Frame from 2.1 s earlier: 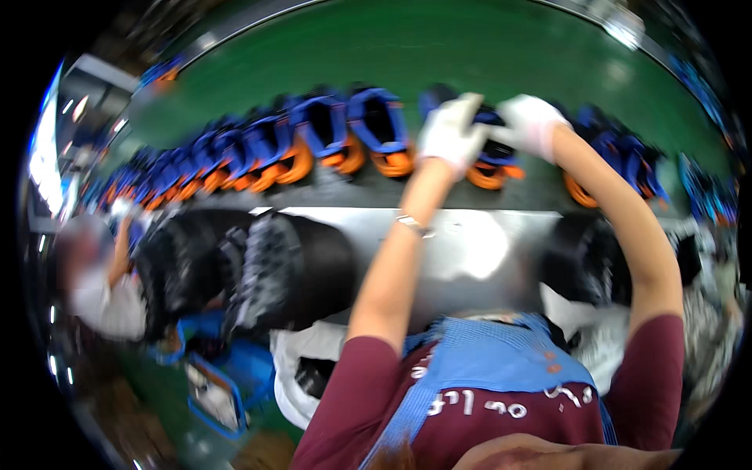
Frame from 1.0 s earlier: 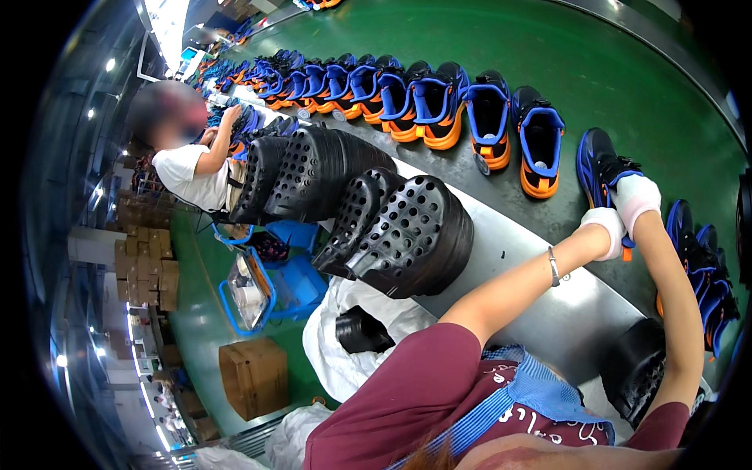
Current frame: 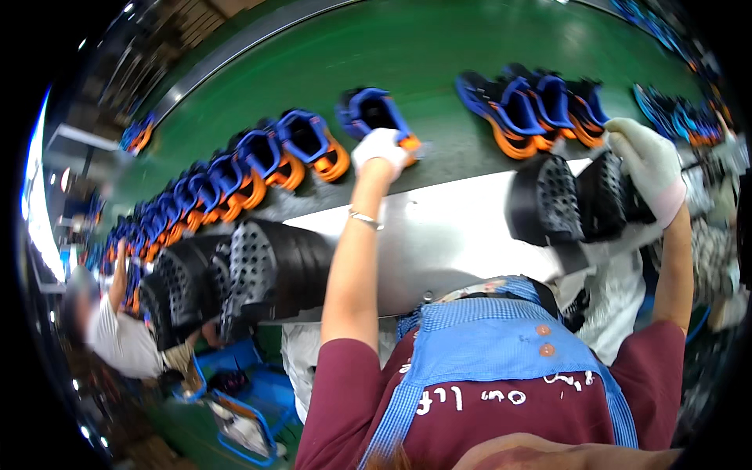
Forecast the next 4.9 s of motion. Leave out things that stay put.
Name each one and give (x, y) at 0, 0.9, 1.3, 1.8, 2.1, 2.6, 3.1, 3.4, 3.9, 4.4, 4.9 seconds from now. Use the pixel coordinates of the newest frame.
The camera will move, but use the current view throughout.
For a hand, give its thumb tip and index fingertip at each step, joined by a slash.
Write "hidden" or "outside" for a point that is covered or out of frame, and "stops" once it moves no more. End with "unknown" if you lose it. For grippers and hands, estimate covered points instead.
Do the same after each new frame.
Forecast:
black, blue and orange sneaker: (377, 122) (321, 132) stops
black, blue and orange sneaker: (498, 114) (498, 114) (473, 109) (447, 109) (441, 106) (425, 111) (425, 111) (425, 111) (424, 106) (421, 116) (423, 117)
black perforated shoe insert: hidden (681, 178) (681, 178) (646, 166) (609, 157) (494, 141) (480, 145) (469, 130) hidden hidden hidden
left hand: (417, 145)/(401, 139) (515, 151)/(512, 132) (491, 141)/(490, 131) (480, 152)/(472, 132) (482, 140)/(469, 119) (527, 136)/(525, 138) (482, 134)/(499, 136) (469, 159)/(454, 139) (470, 155)/(456, 138) (472, 158)/(457, 155) (450, 149)/(439, 155)
right hand: (616, 137)/(613, 126) (680, 200)/(688, 197) (675, 188)/(690, 176) unknown

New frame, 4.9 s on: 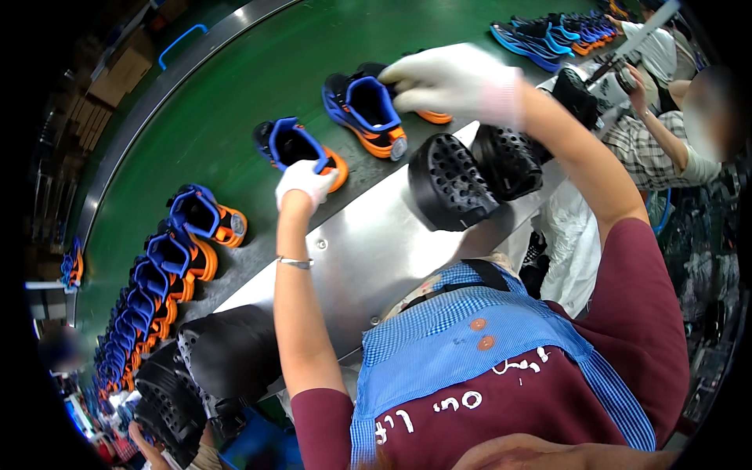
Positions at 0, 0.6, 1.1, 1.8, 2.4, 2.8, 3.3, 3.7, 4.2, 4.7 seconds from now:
black, blue and orange sneaker: (298, 153) (264, 169) stops
black, blue and orange sneaker: (365, 114) (365, 114) (359, 117) (334, 122) stops
black perforated shoe insert: hidden (553, 116) (550, 124) (528, 98) (381, 134) (389, 140) (359, 113) hidden hidden hidden
left hand: (334, 172)/(328, 182) (364, 157)/(353, 130) (394, 137)/(390, 135) (420, 120)/(394, 105) (363, 116)/(360, 113) (380, 134)/(372, 138) (384, 150)/(372, 138) (398, 153)/(389, 149) (396, 153)/(384, 148) (394, 159)/(383, 154)
right hand: (404, 102)/(396, 82) (565, 131)/(567, 112) (572, 142)/(573, 122) (565, 129)/(558, 105) (421, 152)/(407, 124) (414, 148)/(422, 127) (372, 113)/(387, 97) (360, 122)/(363, 115) (355, 119)/(359, 114) (348, 121)/(349, 117)

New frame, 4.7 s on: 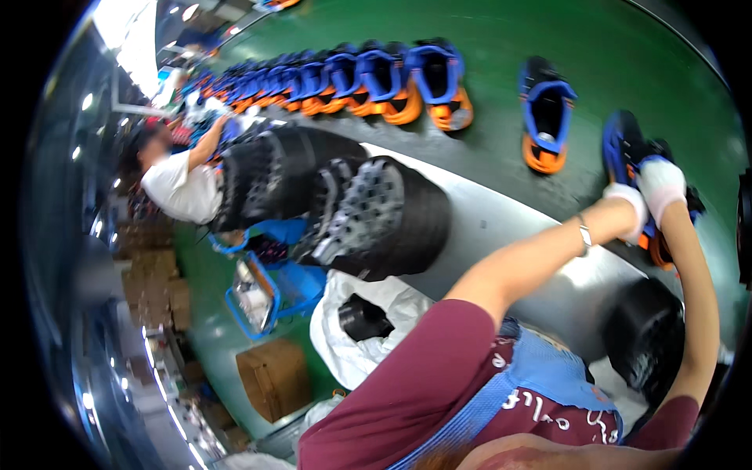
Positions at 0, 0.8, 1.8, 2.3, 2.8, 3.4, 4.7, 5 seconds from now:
black, blue and orange sneaker: (627, 162) (623, 176) (598, 140) (579, 152) stops
black, blue and orange sneaker: (676, 211) (676, 211) (676, 211) (649, 182) (643, 179) (643, 179) (634, 177) (626, 177)
black perforated shoe insert: hidden hidden hidden hidden (727, 297) (674, 271) (640, 193) hidden
left hand: (627, 240)/(624, 223) (619, 237)/(604, 218) (599, 196)/(596, 167) (664, 266)/(666, 245) (688, 296)/(692, 246) (683, 300)/(682, 287) (634, 247)/(632, 230) (629, 250)/(619, 235)
right hand: (635, 173)/(637, 170) (658, 229)/(664, 223) unknown

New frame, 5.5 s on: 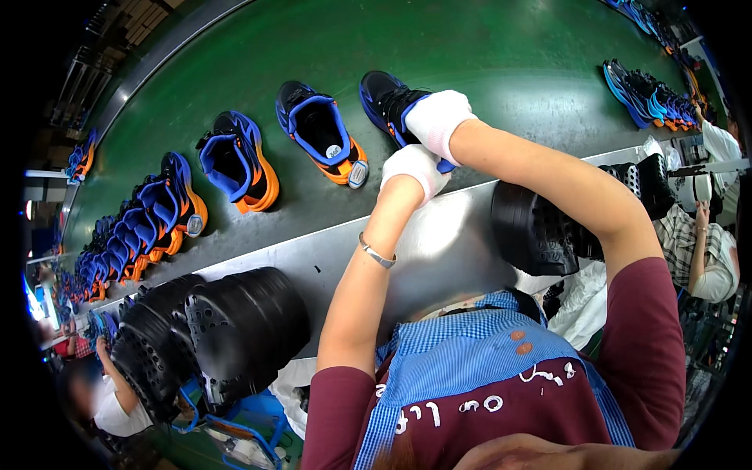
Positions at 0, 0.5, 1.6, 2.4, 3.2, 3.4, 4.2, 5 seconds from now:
black, blue and orange sneaker: (401, 115) (404, 116) (389, 125) (389, 125) (389, 125) (389, 125) hidden hidden
left hand: (451, 169)/(434, 166) (444, 164)/(426, 169) (413, 218)/(404, 195) (400, 214)/(392, 191) (403, 184)/(392, 169) (398, 181)/(387, 167) (339, 180)/(319, 171) (326, 179)/(308, 168)
right hand: (425, 140)/(426, 134) (421, 135)/(422, 130) (462, 278)/(461, 272) (465, 280)/(462, 275) (635, 224)/(652, 210) (628, 211)/(643, 198) (565, 299)/(563, 300) (530, 318)/(536, 313)

